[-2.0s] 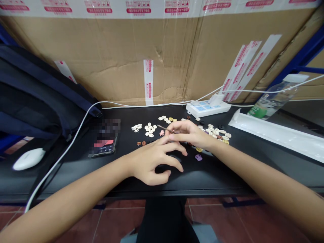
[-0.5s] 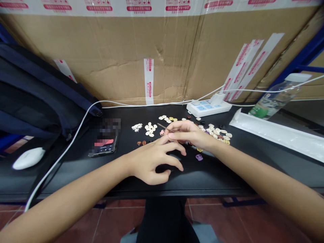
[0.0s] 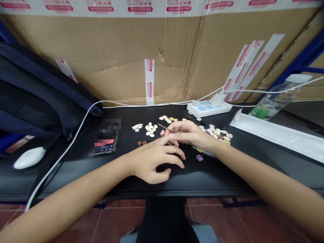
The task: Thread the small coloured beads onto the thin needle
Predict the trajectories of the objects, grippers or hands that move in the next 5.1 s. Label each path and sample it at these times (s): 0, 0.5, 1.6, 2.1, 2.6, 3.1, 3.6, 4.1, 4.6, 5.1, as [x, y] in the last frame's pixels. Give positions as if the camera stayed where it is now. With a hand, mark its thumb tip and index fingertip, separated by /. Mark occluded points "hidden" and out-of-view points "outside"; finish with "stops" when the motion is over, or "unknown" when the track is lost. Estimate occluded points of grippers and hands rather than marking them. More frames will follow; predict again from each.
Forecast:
thin metal needle: [164, 127] [164, 127] [163, 131] [163, 130] [163, 129] [173, 116] [176, 119] [176, 122] [171, 124] [169, 124]
left hand: [167, 172]/[184, 173] [167, 171]/[186, 172] [168, 171]/[187, 171] [168, 171]/[187, 171] [169, 170]/[186, 171] [171, 174]/[187, 176] [174, 170]/[186, 173] [173, 165]/[185, 170] [173, 164]/[184, 170] [170, 170]/[185, 176]
right hand: [169, 139]/[167, 140] [169, 138]/[167, 139] [168, 141]/[165, 141] [168, 139]/[164, 140] [168, 138]/[165, 139] [175, 120]/[174, 123] [178, 123]/[175, 122] [177, 124]/[173, 122] [174, 126]/[167, 125] [171, 128]/[170, 129]

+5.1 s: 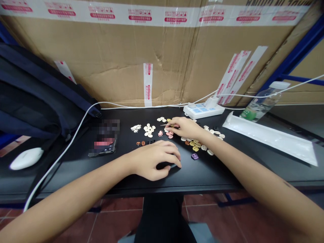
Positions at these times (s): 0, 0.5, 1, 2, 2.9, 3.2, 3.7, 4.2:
thin metal needle: [167, 125] [170, 123] [169, 118] [165, 120] [165, 124] [166, 125] [164, 126] [163, 127]
white bead with black markings: [167, 130] [167, 128] [165, 129] [163, 131] [157, 126] [158, 126] [157, 128] [156, 129]
left hand: [168, 168]/[182, 173] [167, 170]/[182, 174] [167, 170]/[181, 173] [166, 135]/[168, 129] [162, 129]/[161, 122] [162, 131]/[161, 123] [160, 132]/[161, 126] [161, 132]/[161, 127]
right hand: [168, 129]/[167, 130] [168, 129]/[168, 129] [164, 129]/[167, 130] [164, 130]/[167, 133] [173, 127]/[167, 125] [174, 126]/[167, 126] [175, 126]/[165, 127] [174, 129]/[164, 129]

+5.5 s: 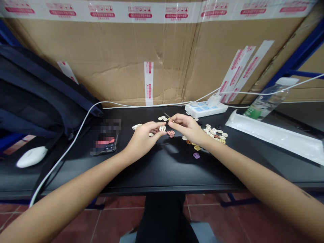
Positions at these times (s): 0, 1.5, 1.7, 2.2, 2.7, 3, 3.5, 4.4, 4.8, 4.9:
thin metal needle: [169, 117] [171, 116] [169, 116] [167, 121] [166, 124] [165, 130] [166, 131] [158, 143] stops
white bead with black markings: [161, 128] [155, 121] [158, 125] [162, 128] [159, 127] [157, 129] [153, 123] stops
white bead with black markings: [164, 128] [168, 124] [168, 126] [166, 128] [168, 133] [168, 137] hidden hidden hidden hidden
left hand: [165, 132]/[167, 124] [158, 125]/[159, 120] [161, 128]/[161, 124] [166, 133]/[165, 128] [164, 133]/[162, 128] [161, 132]/[160, 129] [156, 126]/[156, 122] stops
right hand: [167, 123]/[169, 126] [166, 123]/[173, 127] [166, 123]/[171, 128] [165, 128]/[166, 131] [166, 134]/[170, 136] [170, 139]/[173, 140] [169, 138]/[170, 136] [160, 143]/[156, 144] [162, 143]/[158, 144] [163, 144]/[158, 144]

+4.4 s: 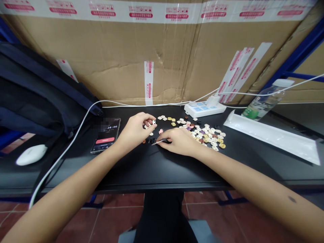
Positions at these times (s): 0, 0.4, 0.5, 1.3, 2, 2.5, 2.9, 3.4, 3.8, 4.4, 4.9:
thin metal needle: [158, 142] [158, 143] [158, 144] [159, 149] [162, 148] [162, 150] [169, 130] [171, 129] [171, 129] [169, 131] [179, 136]
white bead with black markings: [154, 122] [154, 122] [154, 122] [154, 122] [153, 121] [154, 122] [161, 127] [164, 128] [163, 128] [163, 128] [161, 125]
left hand: [156, 125]/[156, 122] [156, 125]/[156, 122] [156, 125]/[156, 122] [157, 125]/[157, 121] [157, 124]/[156, 121] [158, 125]/[156, 122] [165, 131]/[164, 127] [166, 133]/[167, 128] [166, 133]/[167, 129] [165, 133]/[166, 129] [165, 130]/[163, 124]
right hand: [159, 142]/[155, 143] [162, 142]/[158, 143] [162, 143]/[158, 142] [164, 144]/[159, 147] [167, 141]/[161, 145] [166, 142]/[165, 143] [169, 132]/[168, 132] [168, 132]/[168, 132] [168, 132]/[167, 132] [165, 130]/[165, 132] [174, 132]/[171, 132]

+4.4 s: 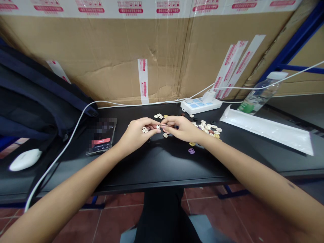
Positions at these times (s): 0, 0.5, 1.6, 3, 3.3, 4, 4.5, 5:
thin metal needle: [164, 130] [175, 134] [175, 130] [172, 123] [172, 118] [167, 115] [168, 112] [168, 120]
white bead with black markings: [166, 135] [166, 135] [163, 129] [161, 125] hidden hidden hidden hidden
left hand: [161, 131]/[162, 127] [160, 128]/[158, 122] [160, 129]/[158, 123] [162, 131]/[162, 127] [161, 129]/[163, 124] [163, 135]/[164, 115] [141, 121]/[132, 113] [160, 130]/[166, 125]
right hand: [161, 128]/[161, 130] [170, 130]/[167, 130] [165, 133]/[163, 129] [161, 130]/[161, 126] [159, 127]/[160, 124] [159, 125]/[161, 128] [160, 123]/[162, 125] [159, 129]/[161, 131]

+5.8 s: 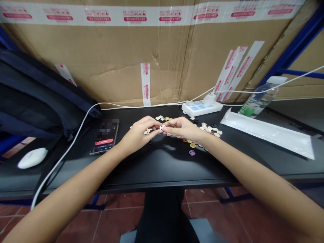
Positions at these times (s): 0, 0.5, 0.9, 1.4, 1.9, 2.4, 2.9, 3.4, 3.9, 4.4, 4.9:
left hand: [162, 131]/[164, 128] [161, 132]/[163, 128] [162, 132]/[163, 129] [161, 133]/[162, 131] [162, 132]/[163, 128] [162, 130]/[163, 126] [162, 133]/[161, 130] [161, 134]/[160, 133] [161, 135]/[158, 135] [161, 134]/[162, 132] [161, 134]/[162, 132]
right hand: [160, 131]/[160, 133] [162, 128]/[166, 134] [161, 129]/[166, 135] [161, 134]/[164, 136] [162, 125]/[165, 133] [161, 130]/[164, 132] [161, 127]/[163, 131] [162, 131]/[162, 126] [160, 133]/[163, 133] stops

